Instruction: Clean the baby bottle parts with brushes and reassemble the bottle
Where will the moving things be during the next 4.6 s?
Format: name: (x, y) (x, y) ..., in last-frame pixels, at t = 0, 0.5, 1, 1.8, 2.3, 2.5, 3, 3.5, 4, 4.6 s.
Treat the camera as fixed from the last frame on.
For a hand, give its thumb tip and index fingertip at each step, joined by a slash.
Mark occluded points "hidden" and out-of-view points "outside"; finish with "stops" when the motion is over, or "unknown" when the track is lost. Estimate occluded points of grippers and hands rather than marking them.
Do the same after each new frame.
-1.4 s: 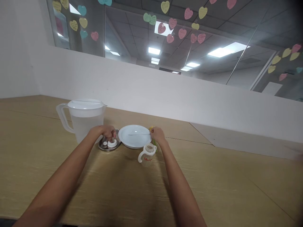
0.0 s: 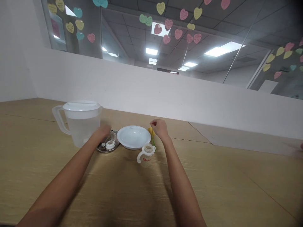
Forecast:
thin wire straw brush: (142, 129) (142, 122) (149, 112) (160, 119) (154, 111) (153, 110) (160, 111) (159, 113) (153, 115) (151, 117)
clear bottle nipple with straw: (111, 136) hidden hidden (134, 117) (137, 119) (138, 118) (144, 121) (144, 119) (141, 118) (142, 121)
right hand: (154, 125)/(150, 124) (154, 123)/(150, 122) (163, 115)/(158, 113) (177, 102)/(175, 100) (170, 103)/(167, 100) (165, 104)/(163, 101) (168, 105)/(179, 97) (163, 109)/(176, 104) (155, 112)/(166, 107) (149, 113)/(159, 110)

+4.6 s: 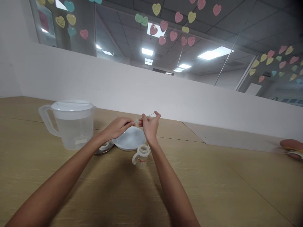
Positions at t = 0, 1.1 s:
thin wire straw brush: (146, 118) (138, 120)
right hand: (144, 114)/(153, 111) (140, 117)/(139, 117)

